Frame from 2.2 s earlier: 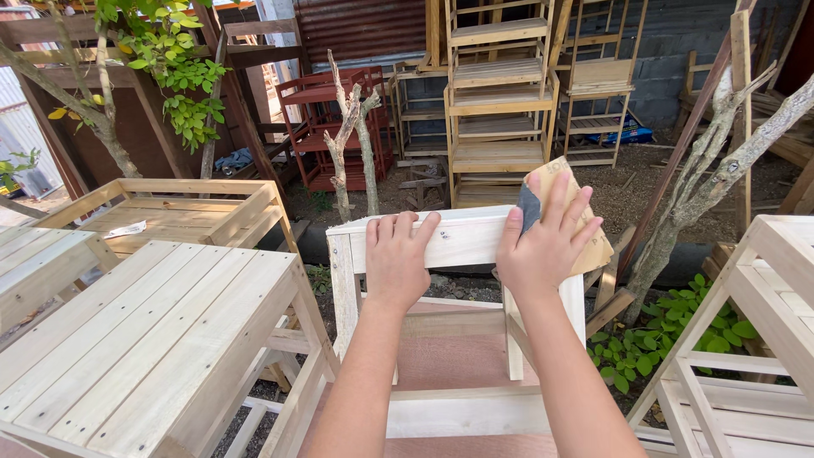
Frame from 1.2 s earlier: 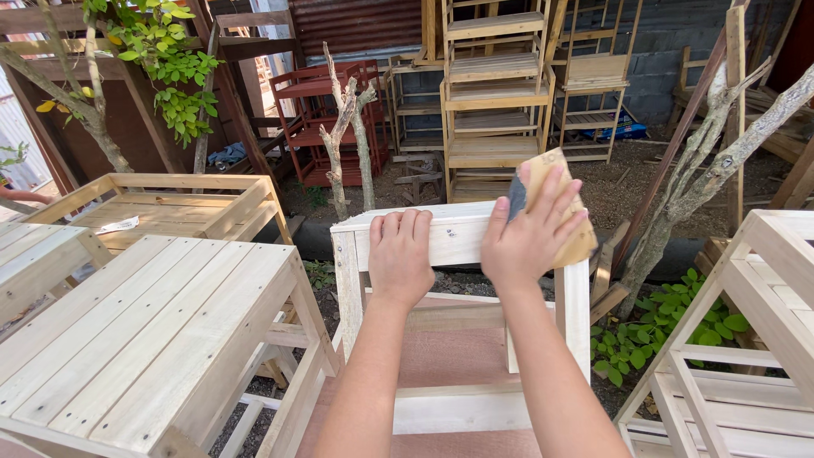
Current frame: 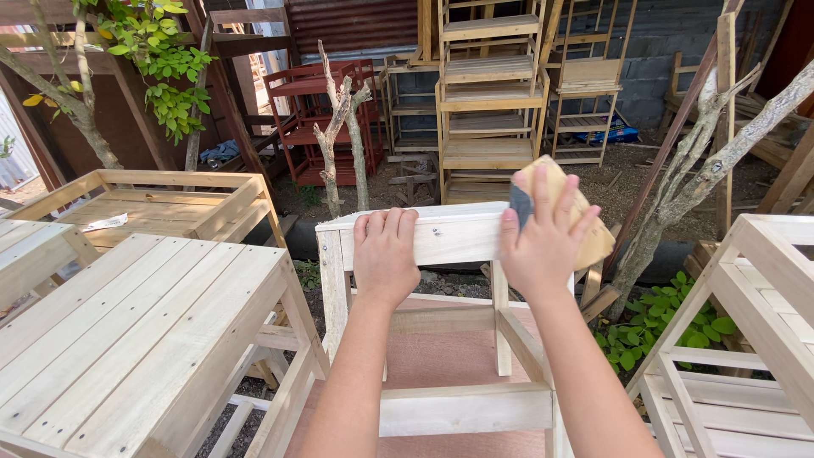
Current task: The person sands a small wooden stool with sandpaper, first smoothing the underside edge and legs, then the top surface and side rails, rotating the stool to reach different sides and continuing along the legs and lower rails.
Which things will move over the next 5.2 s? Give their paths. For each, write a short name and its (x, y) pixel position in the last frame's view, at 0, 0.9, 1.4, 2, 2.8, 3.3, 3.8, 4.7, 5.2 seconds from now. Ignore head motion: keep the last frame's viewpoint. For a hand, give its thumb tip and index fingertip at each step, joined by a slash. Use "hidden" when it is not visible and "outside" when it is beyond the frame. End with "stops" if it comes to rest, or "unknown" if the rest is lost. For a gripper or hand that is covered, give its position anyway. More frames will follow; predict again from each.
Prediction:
folded sandpaper sheet: (560, 214) (533, 227) (549, 222) (575, 221) (550, 244) (561, 223) (556, 213) (533, 235) (502, 250)
right hand: (497, 208)/(514, 172) (468, 230)/(484, 196) (484, 216)/(506, 174) (508, 196)/(547, 160) (486, 241)/(509, 198) (501, 235)/(526, 194) (496, 229)/(519, 186) (476, 241)/(496, 201) (443, 254)/(441, 213)

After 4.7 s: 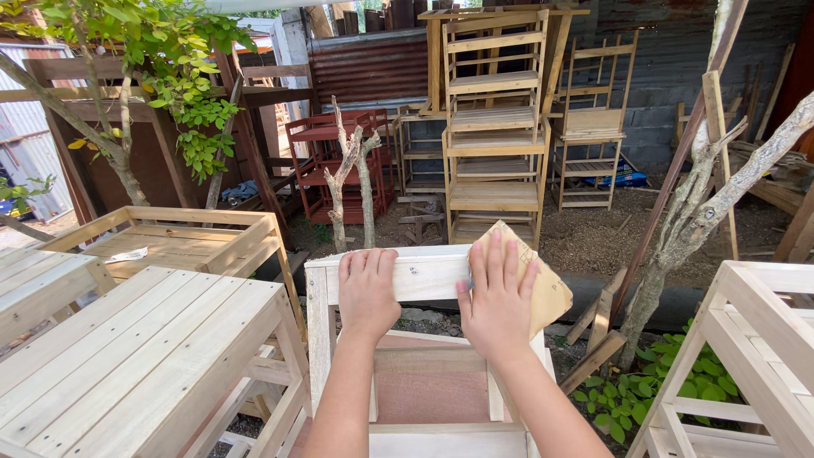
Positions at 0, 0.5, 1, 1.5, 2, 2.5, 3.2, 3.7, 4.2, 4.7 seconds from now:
folded sandpaper sheet: (521, 277) (489, 291) (472, 267) (473, 261) (481, 298) (514, 282) (450, 277) (546, 321) (528, 332) (538, 328)
left hand: (382, 287)/(394, 255) (386, 292)/(395, 257) (389, 290)/(398, 257) (390, 287)/(399, 254) (391, 287)/(399, 255) (388, 290)/(399, 257) (397, 284)/(400, 254) (390, 286)/(411, 246) (444, 281)/(439, 242) (474, 278)/(471, 235)
right hand: (466, 282)/(485, 243) (433, 293)/(431, 254) (415, 285)/(423, 243) (419, 282)/(425, 244) (422, 298)/(427, 257) (452, 277)/(464, 242) (418, 279)/(427, 242) (486, 307)/(498, 270) (494, 347)/(504, 311) (500, 344)/(511, 307)

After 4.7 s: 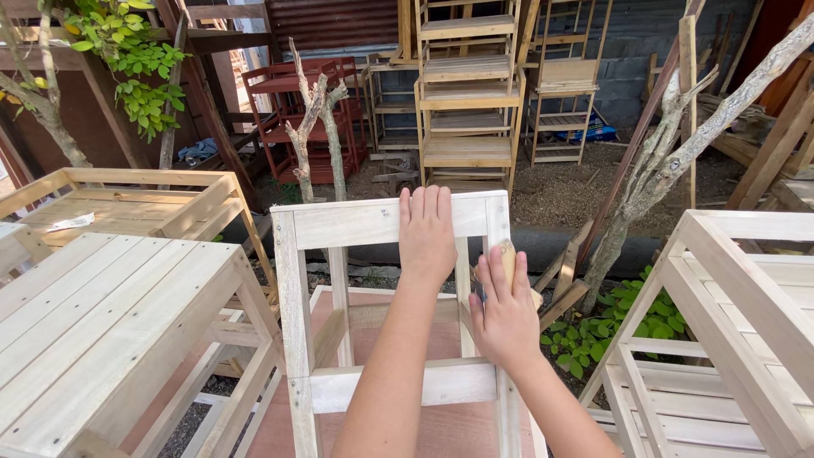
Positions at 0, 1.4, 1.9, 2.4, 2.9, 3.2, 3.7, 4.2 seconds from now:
small pale wooden stool: (397, 318) (400, 319) (402, 316) (405, 315) (405, 318) (408, 314) (400, 309) (404, 282)
folded sandpaper sheet: (509, 280) (500, 242) (500, 230) (510, 234) (523, 309) (516, 275) (508, 276) (511, 290)
left hand: (446, 233)/(443, 189) (443, 224)/(446, 188) (445, 229)/(449, 189) (448, 225)/(449, 188) (451, 223)/(452, 185) (452, 220)/(453, 181) (437, 289)/(443, 236) (447, 305)/(433, 332)
right hand: (472, 297)/(482, 261) (481, 271)/(499, 234) (482, 251)/(504, 215) (473, 246)/(498, 204) (481, 312)/(488, 273) (483, 302)/(493, 263) (480, 291)/(490, 256) (477, 303)/(483, 269)

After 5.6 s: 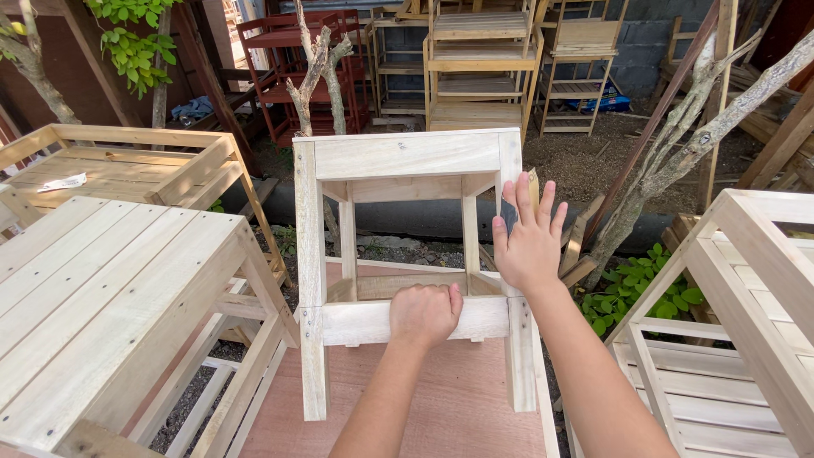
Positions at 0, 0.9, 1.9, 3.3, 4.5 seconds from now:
small pale wooden stool: (412, 257) (419, 254) (407, 245) (413, 239) (411, 246)
folded sandpaper sheet: (529, 204) (525, 202) (517, 255) (525, 257) (516, 276)
left hand: (456, 284)/(440, 313) (461, 277)/(446, 307) (450, 267)/(436, 295) (453, 261)/(440, 291) (451, 268)/(436, 298)
right hand: (493, 235)/(506, 197) (495, 230)/(507, 197) (479, 267)/(501, 231) (480, 271)/(500, 234) (481, 292)/(499, 254)

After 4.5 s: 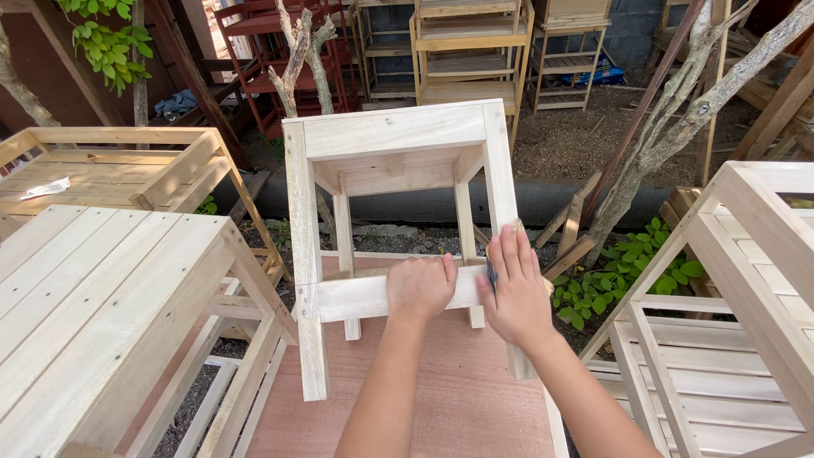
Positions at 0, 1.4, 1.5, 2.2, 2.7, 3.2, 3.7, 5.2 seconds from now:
folded sandpaper sheet: (515, 261) (531, 323) (529, 310) (538, 319) (547, 354) (543, 325) (547, 338) (538, 360)
left hand: (449, 256)/(435, 286) (451, 244)/(441, 274) (450, 236)/(440, 268) (454, 238)/(445, 271) (456, 242)/(447, 278) (458, 242)/(447, 276) (460, 243)/(449, 285) (451, 246)/(439, 279)
right hand: (480, 278)/(497, 239) (493, 337)/(510, 295) (502, 339)/(514, 295) (499, 343)/(512, 302) (498, 347)/(512, 307) (504, 341)/(521, 303) (504, 343)/(525, 302) (535, 303)/(499, 316)

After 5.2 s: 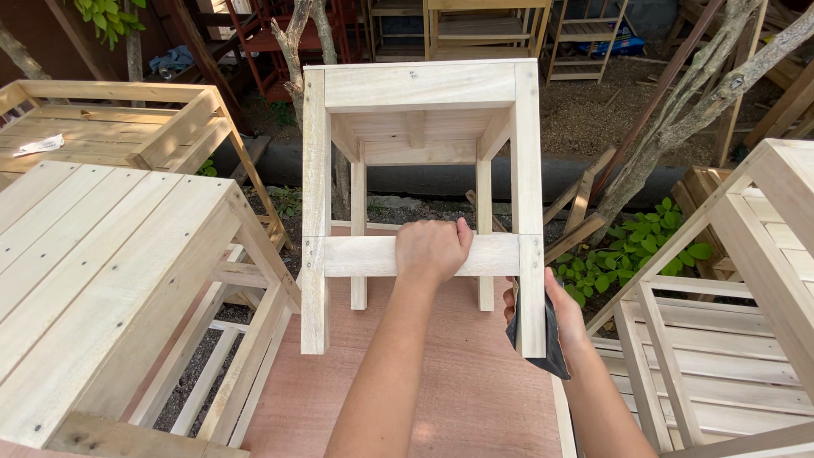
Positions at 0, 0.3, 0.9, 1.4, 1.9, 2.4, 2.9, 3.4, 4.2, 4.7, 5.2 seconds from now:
folded sandpaper sheet: (544, 337) (543, 362) (549, 367) (548, 350) (561, 341) (556, 365) (560, 355) (595, 282) (528, 272) (532, 248) (545, 242)
left hand: (462, 220)/(447, 253) (461, 217)/(448, 251) (467, 220)/(452, 260) (467, 222)/(453, 262) (466, 218)/(453, 256) (469, 226)/(456, 262) (472, 230)/(458, 267) (468, 223)/(453, 266) (463, 215)/(450, 252) stops
right hand: (545, 280)/(506, 292) (556, 297)/(511, 300) (562, 297)/(518, 298) (561, 293)/(519, 297) (506, 316)/(544, 278) (503, 313)/(538, 277) (511, 287)/(557, 252) (658, 269)/(628, 247) (505, 293)/(529, 250) (517, 279)/(553, 240) (505, 275)/(528, 228)

